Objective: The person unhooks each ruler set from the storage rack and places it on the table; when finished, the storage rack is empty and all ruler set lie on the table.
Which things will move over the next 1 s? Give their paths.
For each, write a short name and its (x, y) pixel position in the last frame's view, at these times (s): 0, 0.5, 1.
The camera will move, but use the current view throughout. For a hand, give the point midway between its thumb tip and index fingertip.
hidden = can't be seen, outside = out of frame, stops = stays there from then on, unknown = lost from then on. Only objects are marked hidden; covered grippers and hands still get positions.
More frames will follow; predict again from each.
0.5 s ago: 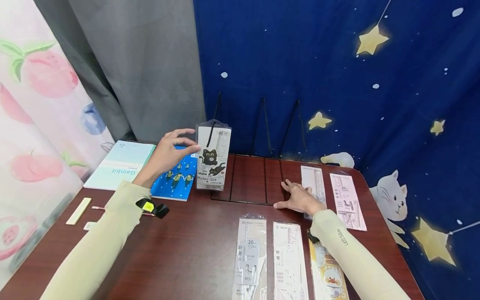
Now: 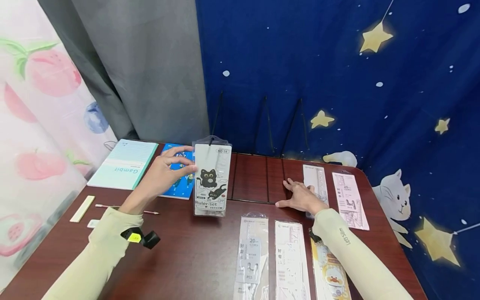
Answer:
black cat ruler set package: (211, 178) (210, 197) (213, 238)
left hand: (192, 169) (190, 187) (198, 220)

